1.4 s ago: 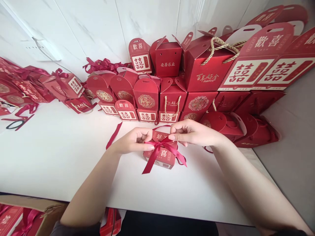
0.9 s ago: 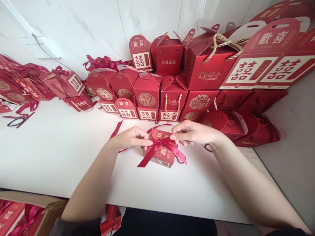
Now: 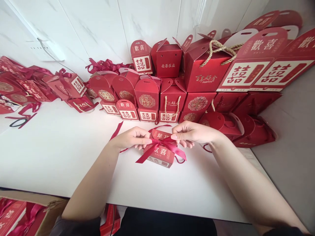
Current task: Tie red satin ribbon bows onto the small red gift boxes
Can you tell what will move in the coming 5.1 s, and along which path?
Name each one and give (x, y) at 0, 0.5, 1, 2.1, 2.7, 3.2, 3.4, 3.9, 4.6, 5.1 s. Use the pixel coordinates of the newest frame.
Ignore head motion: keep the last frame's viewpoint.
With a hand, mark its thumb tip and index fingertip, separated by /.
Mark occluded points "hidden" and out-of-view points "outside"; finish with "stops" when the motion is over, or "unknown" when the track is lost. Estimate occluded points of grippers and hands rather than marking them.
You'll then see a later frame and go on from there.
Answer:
small red gift box with satin bow: (160, 149) (160, 147) (161, 145) (157, 142) (152, 138) (155, 142) (156, 143) (158, 146) (158, 148) (164, 148)
left hand: (153, 142)/(143, 148) (154, 135)/(140, 142) (155, 136)/(143, 144) (149, 132)/(140, 142) (153, 133)/(138, 137) (152, 130)/(137, 135) (155, 136)/(138, 136) (157, 144)/(143, 142) (145, 137)/(144, 127) (163, 163)/(159, 126)
right hand: (171, 138)/(181, 144) (170, 140)/(179, 148) (170, 138)/(179, 147) (170, 125)/(169, 127) (162, 160)/(146, 157) (178, 162)/(183, 165) (169, 140)/(180, 152) (172, 161)/(178, 165) (189, 140)/(192, 146) (195, 136)/(196, 138)

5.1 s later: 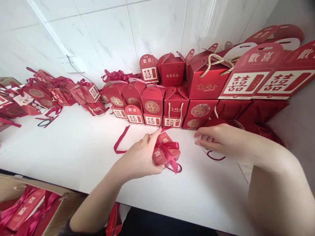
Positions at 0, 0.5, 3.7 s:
small red gift box with satin bow: (166, 151) (95, 115) (66, 111)
long red satin ribbon: (120, 151) (120, 151) (131, 85)
left hand: (164, 165)/(163, 129) (97, 117)/(70, 103) (143, 86)/(145, 89)
right hand: (197, 141)/(199, 143) (195, 140)/(202, 145) (220, 174)/(220, 178)

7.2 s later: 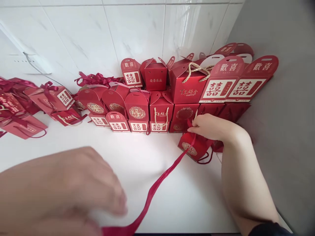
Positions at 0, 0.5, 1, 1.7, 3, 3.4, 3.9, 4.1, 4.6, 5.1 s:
long red satin ribbon: (154, 188) (170, 176) (213, 174) (207, 171) (197, 164) (203, 139) (185, 146) (188, 146) (189, 147) (186, 149)
small red gift box with gold emblem and cord handle: (195, 144) (173, 149) (171, 148) (160, 149) (159, 147) stops
right hand: (191, 129)/(199, 134) (221, 113)/(216, 125) (186, 133)/(174, 128) (184, 151)/(178, 151) (165, 132)/(162, 126) (195, 119)/(187, 116) (164, 136)/(170, 142) (173, 131)/(187, 138) (173, 134)/(186, 139) (167, 129)/(172, 134)

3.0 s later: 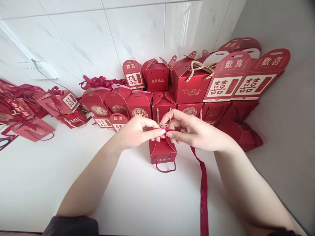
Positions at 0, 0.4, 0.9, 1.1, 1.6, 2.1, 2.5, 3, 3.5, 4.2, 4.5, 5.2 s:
long red satin ribbon: (202, 167) (208, 141) (189, 147) (192, 148) (194, 149) (190, 151) (190, 144) (184, 147) (177, 150) (175, 153) (176, 153) (176, 149)
small red gift box with gold emblem and cord handle: (163, 149) (163, 149) (163, 149) (163, 149) (163, 148) (161, 149) (151, 145) (153, 149) stops
left hand: (166, 130)/(163, 139) (152, 132)/(146, 139) (162, 140)/(162, 143) (159, 134)/(160, 136) (163, 138)/(166, 135) (162, 134)/(162, 137) (153, 128)/(153, 131) (153, 130)/(153, 125) (143, 141)/(148, 139) (149, 133)/(150, 134) (145, 131)/(146, 132) (134, 126)/(131, 129)
right hand: (168, 134)/(165, 128) (199, 120)/(191, 116) (168, 138)/(174, 143) (176, 132)/(191, 140) (177, 135)/(190, 140) (170, 130)/(176, 135) (160, 130)/(163, 138) (161, 131)/(158, 138) (153, 133)/(154, 142) (152, 132)/(151, 140) (152, 132)/(151, 141) (153, 137)/(153, 145)

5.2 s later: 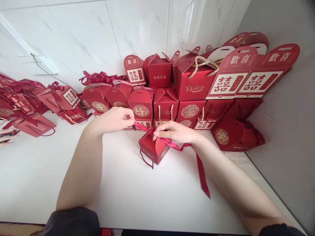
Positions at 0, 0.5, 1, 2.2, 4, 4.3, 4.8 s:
long red satin ribbon: (177, 146) (170, 149) (176, 156) (189, 152) (154, 139) stops
left hand: (135, 122)/(132, 125) (142, 125)/(142, 123) (152, 149)/(148, 137) (149, 143)/(144, 138) (122, 138)/(127, 135) (141, 145)/(137, 143) (146, 144)/(141, 142)
right hand: (155, 134)/(155, 141) (165, 130)/(163, 132) (170, 152)/(170, 144) (165, 143)/(176, 145) (164, 136)/(172, 141) (162, 139)/(169, 143) (164, 140)/(165, 142)

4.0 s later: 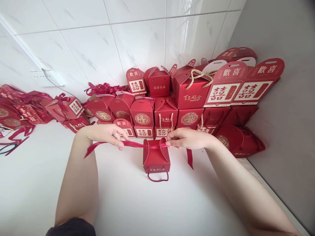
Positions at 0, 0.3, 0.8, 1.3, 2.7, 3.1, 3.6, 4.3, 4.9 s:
long red satin ribbon: (156, 147) (155, 148) (155, 147) (155, 147) (154, 127) (153, 124) (156, 123) (157, 124) (155, 126)
small red gift box with gold emblem and cord handle: (157, 156) (155, 157) (156, 157) (156, 157) (151, 165) stops
left hand: (125, 146)/(130, 143) (143, 153)/(139, 151) (148, 152)/(143, 151) (144, 155)/(139, 153) (160, 107)/(154, 107) (163, 106)/(154, 101) (161, 103)/(163, 100) (162, 109)/(166, 114) (165, 112)/(165, 115)
right hand: (166, 144)/(174, 149) (163, 147)/(170, 151) (165, 148)/(167, 150) (165, 148)/(173, 150) (162, 105)/(167, 89) (162, 100)/(165, 95) (164, 103)/(167, 106) (161, 105)/(173, 87) (162, 103)/(169, 112)

